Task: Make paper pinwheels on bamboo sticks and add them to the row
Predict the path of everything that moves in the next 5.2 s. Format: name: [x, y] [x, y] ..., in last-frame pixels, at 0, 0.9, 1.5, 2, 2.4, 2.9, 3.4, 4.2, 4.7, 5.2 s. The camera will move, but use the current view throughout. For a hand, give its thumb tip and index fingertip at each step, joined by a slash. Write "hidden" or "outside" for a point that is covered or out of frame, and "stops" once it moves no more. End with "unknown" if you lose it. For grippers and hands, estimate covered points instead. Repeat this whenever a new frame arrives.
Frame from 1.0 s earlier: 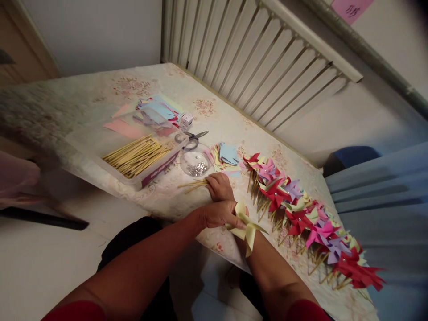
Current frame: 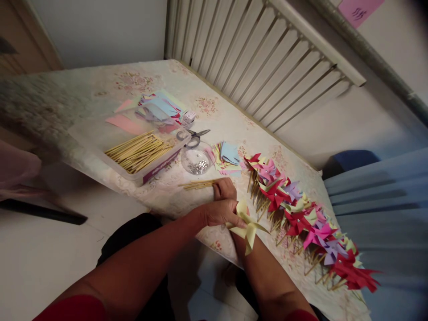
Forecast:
right hand: [216, 183]/[214, 186] [212, 182]/[207, 181] [212, 179]/[206, 178] [214, 179]/[207, 180] [214, 179]/[209, 181] [211, 184]/[209, 186] [208, 187]/[206, 187] [210, 184]/[205, 184] [208, 186]/[205, 187] [209, 186]/[207, 188]

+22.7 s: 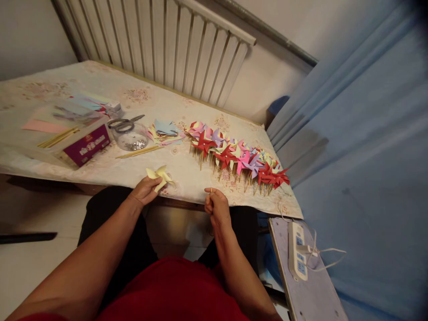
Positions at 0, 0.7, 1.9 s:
yellow paper pinwheel: [160, 177] [177, 165] [186, 158]
single bamboo stick: [211, 194] [204, 178] [196, 168]
left hand: [164, 180]/[164, 175] [178, 167]/[179, 163] [186, 159]/[185, 157]
right hand: [209, 193]/[207, 190] [203, 177]/[200, 175] [196, 165]/[194, 168]

